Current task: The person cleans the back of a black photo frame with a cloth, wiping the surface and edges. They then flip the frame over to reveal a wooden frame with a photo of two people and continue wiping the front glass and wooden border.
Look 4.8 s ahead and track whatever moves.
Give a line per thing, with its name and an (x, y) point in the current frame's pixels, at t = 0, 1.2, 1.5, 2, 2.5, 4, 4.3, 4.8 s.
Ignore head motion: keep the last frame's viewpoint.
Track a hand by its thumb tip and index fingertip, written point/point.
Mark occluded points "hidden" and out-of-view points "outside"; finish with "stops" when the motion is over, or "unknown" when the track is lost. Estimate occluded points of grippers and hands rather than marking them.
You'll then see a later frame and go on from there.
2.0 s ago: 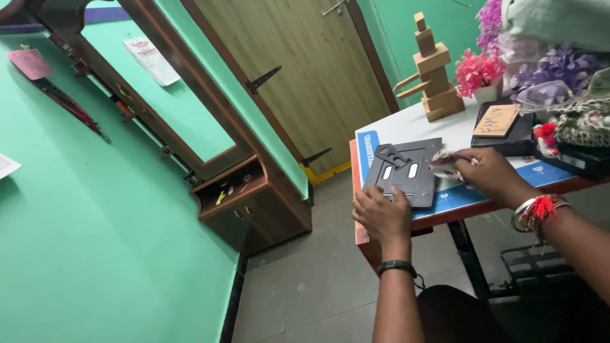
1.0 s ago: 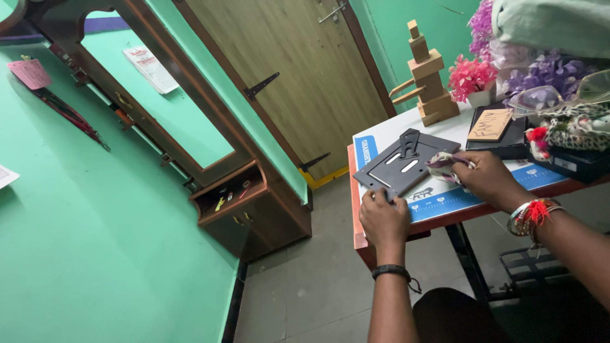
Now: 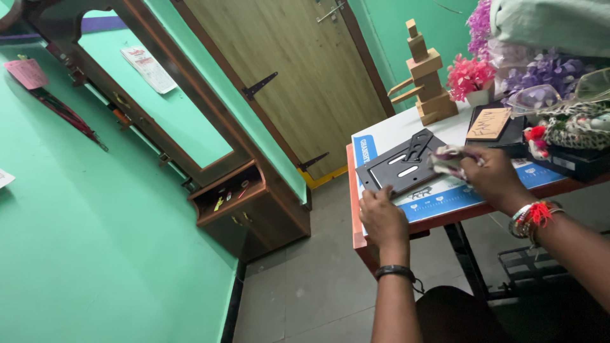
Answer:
black photo frame: (406, 164) (412, 168) (413, 167) (412, 165) (407, 170) (420, 178) (422, 179) (416, 174)
white and purple cloth: (449, 161) (460, 153) (459, 153) (459, 154) (458, 156) (457, 157) (458, 157) (431, 178)
left hand: (385, 203)/(389, 187) (402, 192)/(385, 182) (416, 188)/(385, 183) (441, 182)/(420, 177) (414, 191)/(377, 186) (459, 198)/(424, 181) (424, 173)/(412, 177) (416, 176)/(413, 178)
right hand: (466, 161)/(453, 154) (476, 155)/(460, 147) (475, 156)/(461, 148) (475, 156)/(464, 151) (476, 156)/(463, 148) (474, 158)/(460, 150) (472, 159)/(460, 152) (433, 195)/(430, 185)

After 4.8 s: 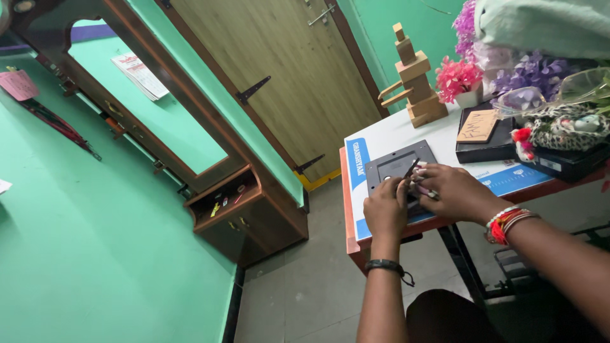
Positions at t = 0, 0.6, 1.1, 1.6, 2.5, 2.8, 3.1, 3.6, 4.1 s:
white and purple cloth: (419, 181) (457, 163) (414, 147) (408, 177) (428, 157) (411, 174) (424, 147) (415, 195) (416, 185)
left hand: (404, 180)/(401, 182) (408, 195)/(405, 180) (403, 193)/(407, 179) (392, 201)/(382, 187) stops
right hand: (422, 198)/(419, 188) (477, 163)/(461, 162) (422, 154)/(419, 139) (408, 194)/(403, 183) (446, 151)/(438, 145) (418, 195)/(420, 184) (442, 144)/(431, 130) (414, 189)/(415, 178) (424, 197)/(415, 189)

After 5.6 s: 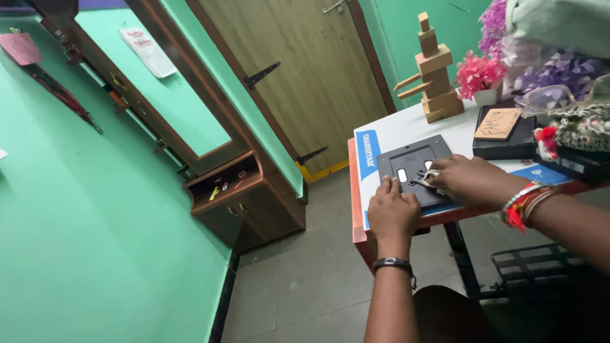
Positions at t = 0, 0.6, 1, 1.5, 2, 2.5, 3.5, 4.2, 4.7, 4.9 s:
white and purple cloth: (431, 177) (442, 184) (446, 186) (438, 179) (457, 189) (435, 178) (440, 174) (471, 185) (442, 180) (437, 176)
right hand: (441, 193)/(429, 187) (465, 201)/(437, 189) (471, 203)/(445, 193) (462, 195)/(432, 185) (486, 200)/(455, 197) (458, 190)/(431, 187) (462, 182)/(442, 178) (501, 195)/(468, 190) (469, 193)/(437, 187) (463, 187)/(434, 180)

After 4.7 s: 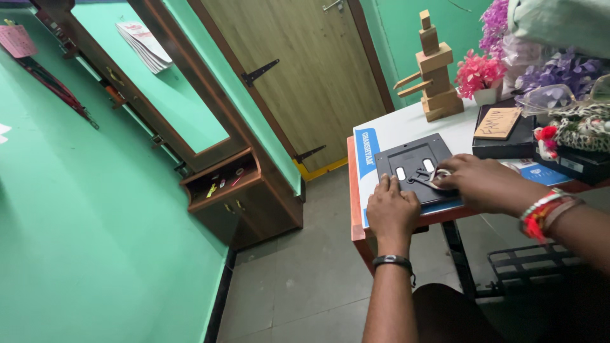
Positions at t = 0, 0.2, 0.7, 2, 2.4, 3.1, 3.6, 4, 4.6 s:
white and purple cloth: (439, 179) (434, 175) (456, 181) (424, 161) (425, 157) (404, 160) (403, 158) (401, 161) (401, 165)
right hand: (466, 191)/(434, 186) (460, 186)/(431, 179) (472, 197)/(458, 191) (422, 170)/(431, 171) (416, 167)/(427, 170) (407, 174)/(402, 169) (408, 169)/(404, 161) (405, 167)/(401, 163) (404, 165)/(401, 168)

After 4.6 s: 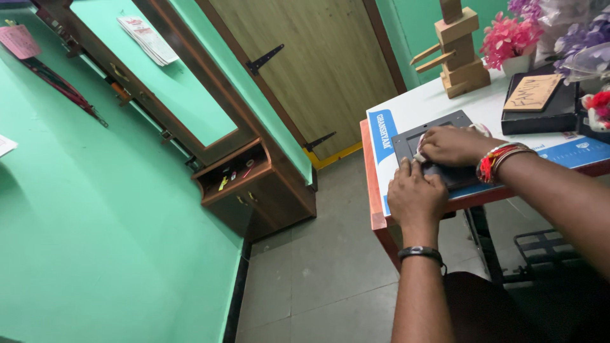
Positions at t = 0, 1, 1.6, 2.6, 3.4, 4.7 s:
black photo frame: (436, 154) (434, 155) (434, 152) (442, 153) (450, 152) (454, 153)
white and purple cloth: (422, 149) (402, 131) (395, 135) (457, 119) (509, 162) (539, 175)
right hand: (426, 149)/(422, 152) (397, 145)/(399, 141) (394, 145)/(397, 141) (449, 139)/(457, 143) (515, 168)/(514, 144) (531, 172)/(540, 185)

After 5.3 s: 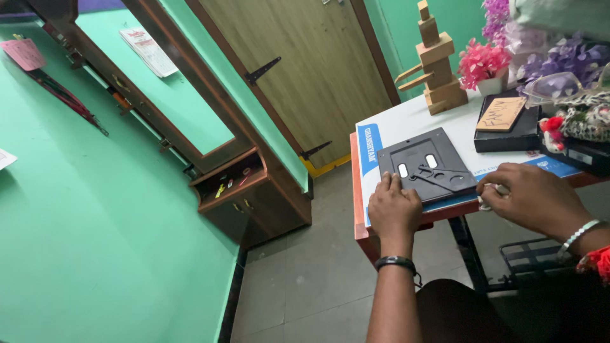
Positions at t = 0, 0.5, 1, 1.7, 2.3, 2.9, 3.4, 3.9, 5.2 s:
white and purple cloth: (490, 194) (490, 190) (487, 189) (445, 161) (443, 163) (433, 176) (396, 185) (400, 182) (393, 179)
left hand: (404, 190)/(395, 176) (403, 191)/(394, 175) (403, 190)/(393, 175) (407, 190)/(396, 175) (388, 185)/(388, 175) (384, 187)/(389, 176) (386, 183)/(384, 171) (391, 176)/(386, 172) (413, 181)/(395, 171)
right hand: (489, 193)/(489, 196) (490, 188)/(476, 165) (480, 188)/(487, 191) (436, 161)/(449, 154) (450, 168)/(449, 162) (432, 190)/(431, 181) (410, 203)/(404, 197) (407, 191)/(400, 173) (432, 184)/(433, 161)

